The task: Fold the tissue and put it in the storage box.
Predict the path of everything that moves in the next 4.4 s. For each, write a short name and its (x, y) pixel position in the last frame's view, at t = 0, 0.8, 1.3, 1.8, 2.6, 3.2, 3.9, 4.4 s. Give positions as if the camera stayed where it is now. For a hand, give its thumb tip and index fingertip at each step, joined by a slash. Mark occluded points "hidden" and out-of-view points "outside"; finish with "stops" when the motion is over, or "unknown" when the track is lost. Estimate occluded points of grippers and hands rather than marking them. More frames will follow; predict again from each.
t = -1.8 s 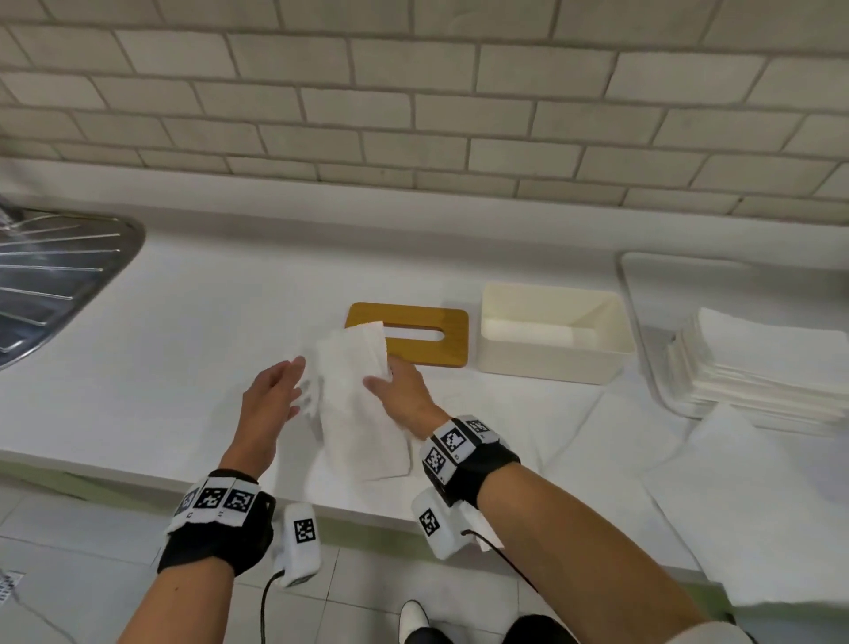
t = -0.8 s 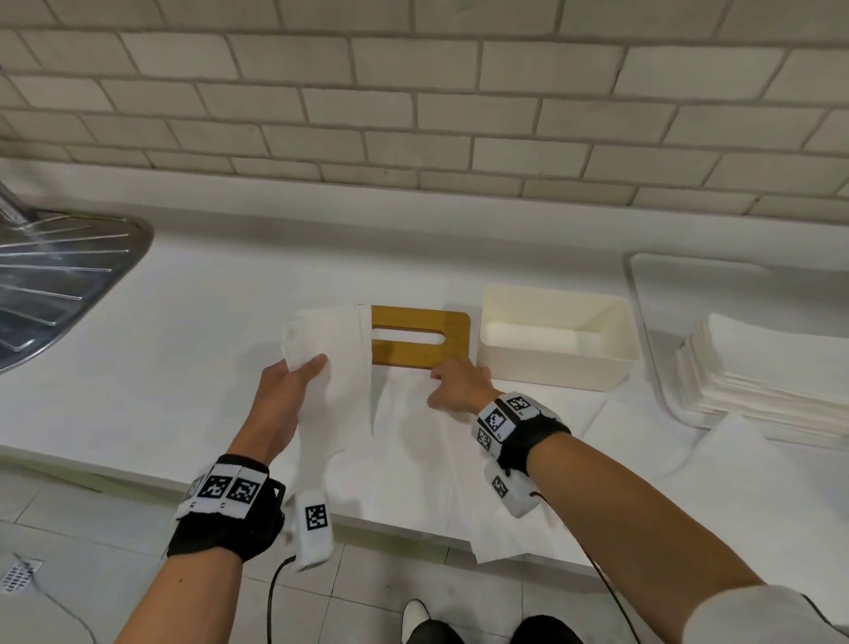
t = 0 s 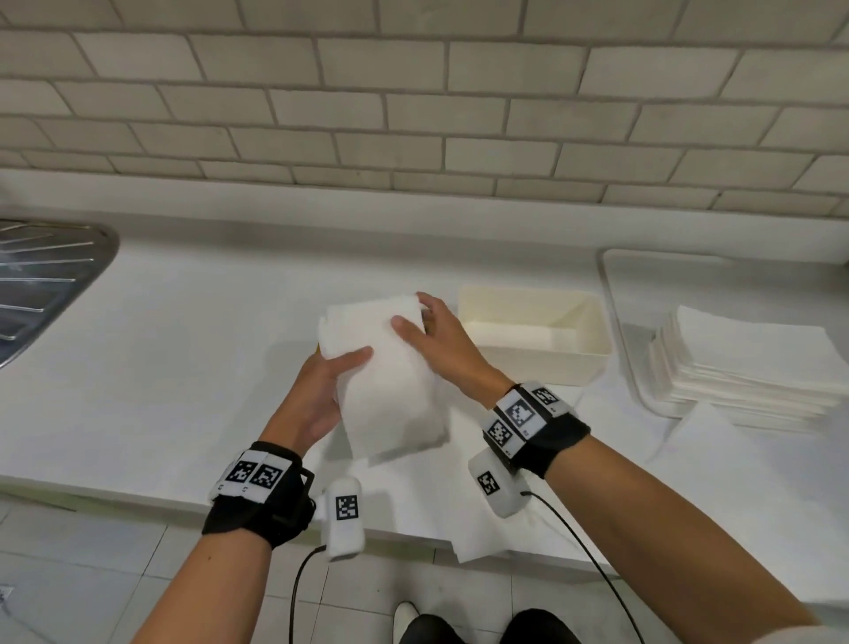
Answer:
white folded tissue bunch: (382, 377) (363, 378) (353, 396) (355, 401) (352, 397) (353, 400) (474, 300) (534, 324)
left hand: (374, 351)/(374, 334) (327, 385)/(320, 368) (321, 410)/(316, 384) (321, 413)/(317, 388) (318, 406)/(312, 373) (316, 408)/(313, 382) (427, 295)/(426, 282) (488, 315)/(484, 309)
right hand: (391, 319)/(409, 299) (410, 380)/(404, 366) (394, 400)/(389, 379) (395, 407)/(394, 394) (390, 393)/(385, 369) (395, 399)/(390, 381) (527, 308)/(525, 312) (591, 323)/(578, 321)

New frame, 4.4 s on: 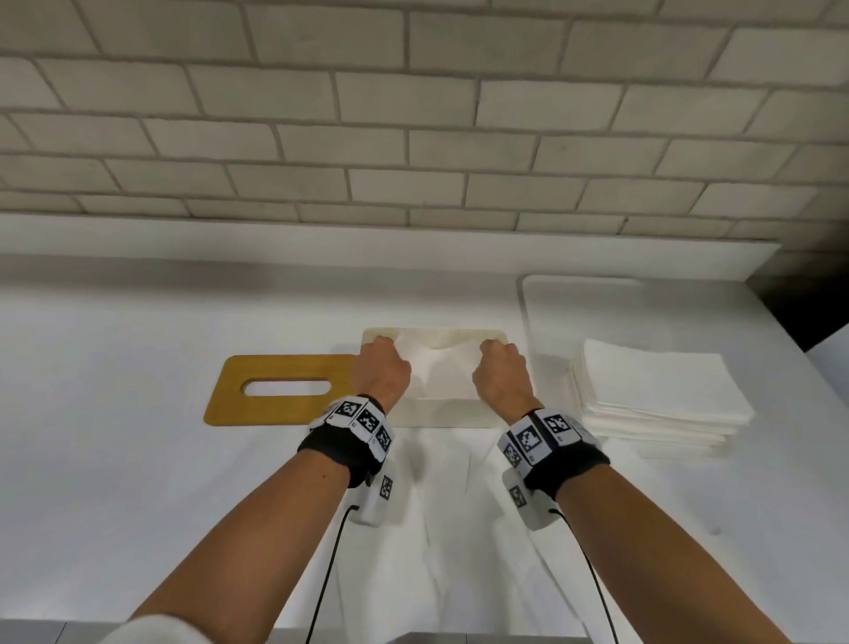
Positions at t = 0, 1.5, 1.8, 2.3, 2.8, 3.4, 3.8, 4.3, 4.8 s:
white folded tissue bunch: (439, 369) (414, 393) stops
white folded tissue bunch: (398, 551) (367, 494) (354, 498) (317, 489) (350, 478) (349, 439) (351, 435) (348, 442) (334, 437)
left hand: (392, 362)/(390, 352) (282, 458)/(294, 459) (331, 485)/(340, 478) (296, 466)/(304, 457) (304, 431)/(338, 434) (322, 440)/(327, 419) (331, 458)/(322, 426) (329, 468)/(324, 439) (293, 453)/(301, 420)
right hand: (497, 365)/(486, 362) (359, 459)/(372, 449) (351, 465)/(353, 457) (431, 477)/(438, 444) (337, 431)/(342, 423) (331, 453)/(347, 419) (343, 453)/(341, 430) (329, 464)/(335, 437) (352, 476)/(357, 444)

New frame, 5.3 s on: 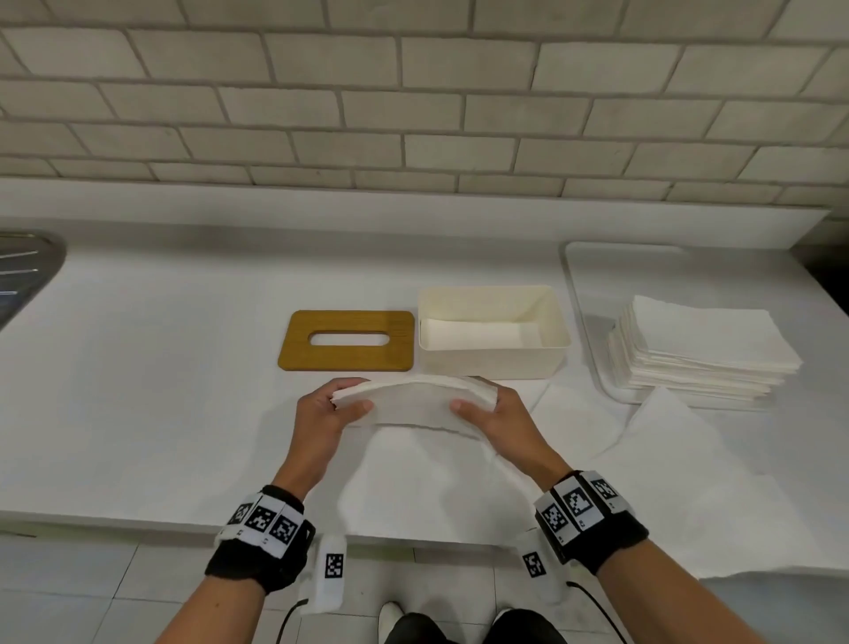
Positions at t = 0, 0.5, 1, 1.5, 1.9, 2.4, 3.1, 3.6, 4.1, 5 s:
white folded tissue bunch: (413, 401) (413, 414) (423, 416) (429, 435) (431, 435) (430, 435) (432, 432) (422, 409) (412, 400) (503, 313)
left hand: (372, 404)/(370, 383) (360, 391)/(350, 372) (379, 401)/(366, 390) (374, 427)/(373, 424) (373, 426)/(373, 428) (366, 415)/(374, 414) (396, 441)/(384, 432) (382, 406)/(383, 393) (374, 413)/(372, 392) (454, 304)/(455, 298)
right hand: (454, 398)/(447, 382) (456, 399)/(453, 386) (458, 400)/(452, 389) (459, 415)/(459, 404) (459, 413)/(462, 403) (458, 415)/(461, 403) (455, 415)/(458, 405) (457, 399)/(452, 386) (451, 401)/(443, 386) (559, 303)/(547, 308)

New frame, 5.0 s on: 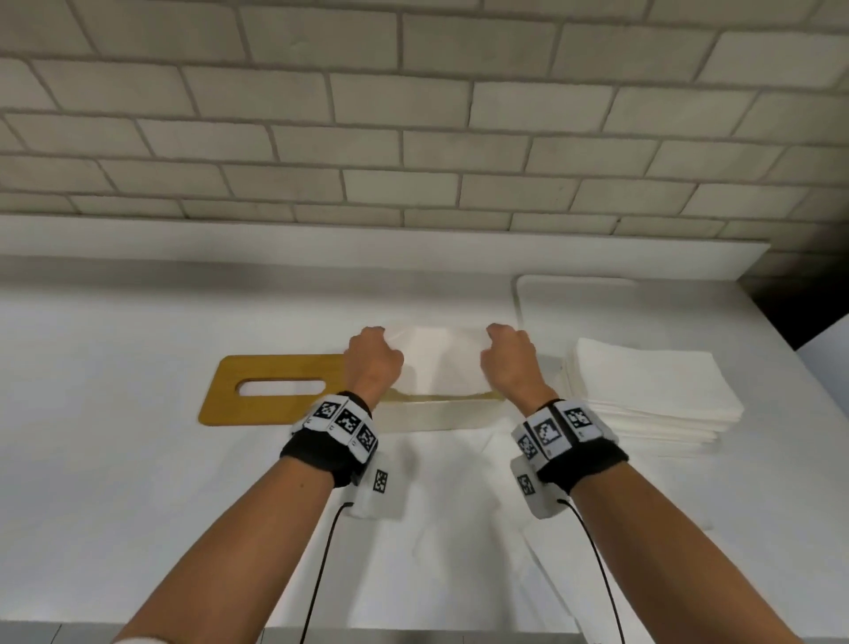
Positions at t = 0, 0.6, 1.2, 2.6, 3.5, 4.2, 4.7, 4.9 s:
white folded tissue bunch: (439, 361) (430, 374) (425, 419) stops
white folded tissue bunch: (504, 498) (504, 498) (504, 498) (467, 547) (466, 518) (479, 451) (465, 469) (461, 495)
left hand: (388, 353)/(390, 345) (391, 376)/(383, 369) (420, 426)/(423, 431) (460, 482)/(477, 485) (457, 494)/(461, 470) (462, 425)/(471, 404) (453, 446)/(464, 427) (454, 445)/(464, 430)
right hand: (497, 352)/(484, 356) (457, 364)/(453, 367) (543, 443)/(534, 468) (481, 487)/(481, 468) (626, 500)/(648, 461) (570, 449)/(573, 435) (538, 394)/(521, 394) (497, 431)/(468, 432)

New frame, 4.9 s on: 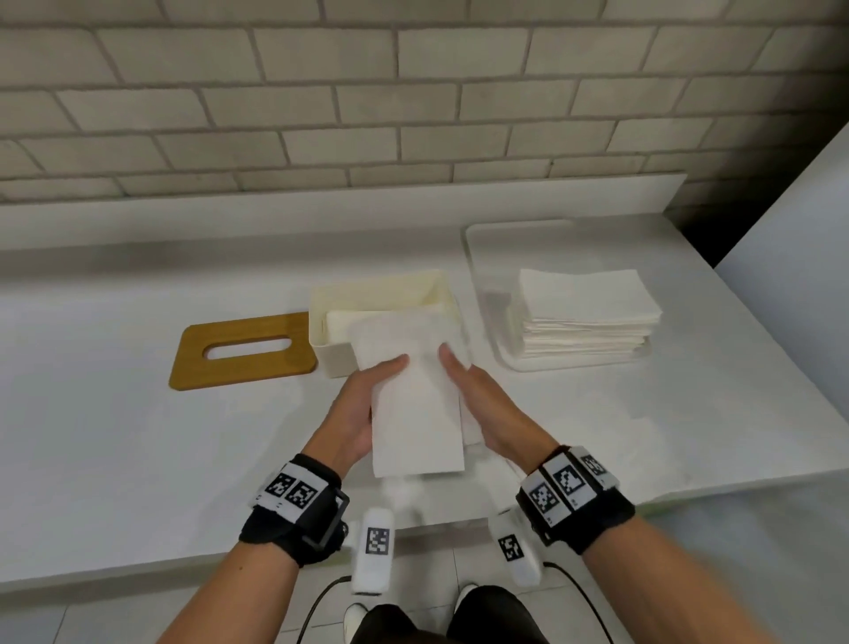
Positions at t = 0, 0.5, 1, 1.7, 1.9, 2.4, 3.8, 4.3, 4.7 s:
white folded tissue bunch: (415, 392) (373, 366) (360, 377) (367, 402) (367, 401) (364, 396) (365, 366) stops
left hand: (410, 361)/(420, 352) (360, 360)/(365, 340) (321, 392)/(313, 362) (333, 424)/(323, 392) (333, 420)/(325, 391) (329, 411)/(307, 367) (372, 378)/(367, 365) (373, 391)/(365, 366) (362, 373)/(354, 349)
right hand: (446, 343)/(423, 353) (411, 400)/(410, 375) (410, 387)/(406, 376) (408, 412)/(402, 395) (408, 410)/(400, 393) (408, 411)/(402, 387) (355, 395)/(364, 361) (361, 381)/(361, 360) (361, 367)/(361, 348)

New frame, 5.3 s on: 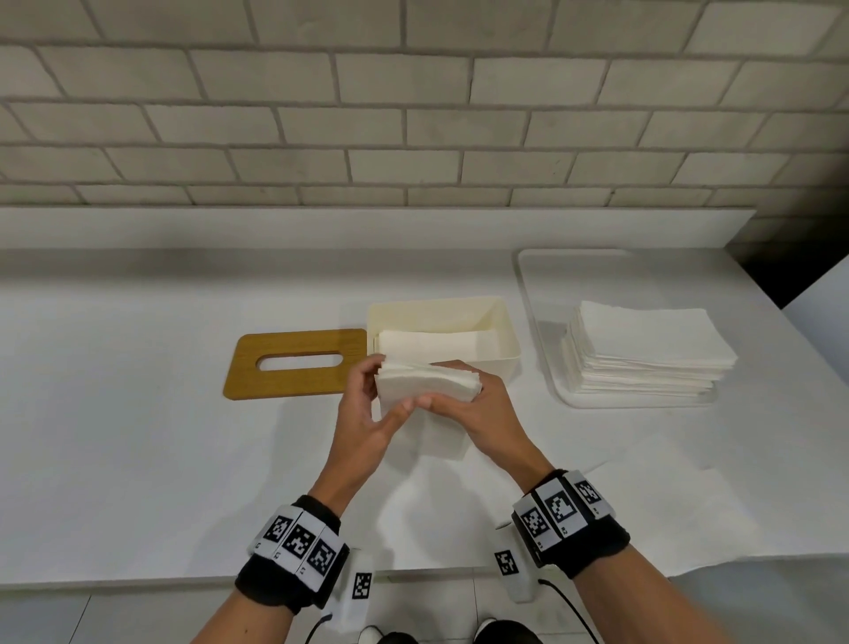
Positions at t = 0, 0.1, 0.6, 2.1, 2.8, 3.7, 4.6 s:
white folded tissue bunch: (428, 394) (428, 395) (424, 400) (424, 420) (419, 408) (433, 321) (443, 344)
left hand: (418, 398)/(389, 353) (418, 400)/(397, 351) (401, 386)/(400, 365) (385, 430)/(383, 417) (384, 424)/(380, 401) (397, 327)/(384, 313) (407, 345)/(396, 342)
right hand: (421, 397)/(426, 372) (421, 399)/(425, 374) (419, 404)/(422, 380) (465, 425)/(459, 415) (457, 418)/(452, 401) (483, 318)/(480, 309) (478, 329)/(480, 337)

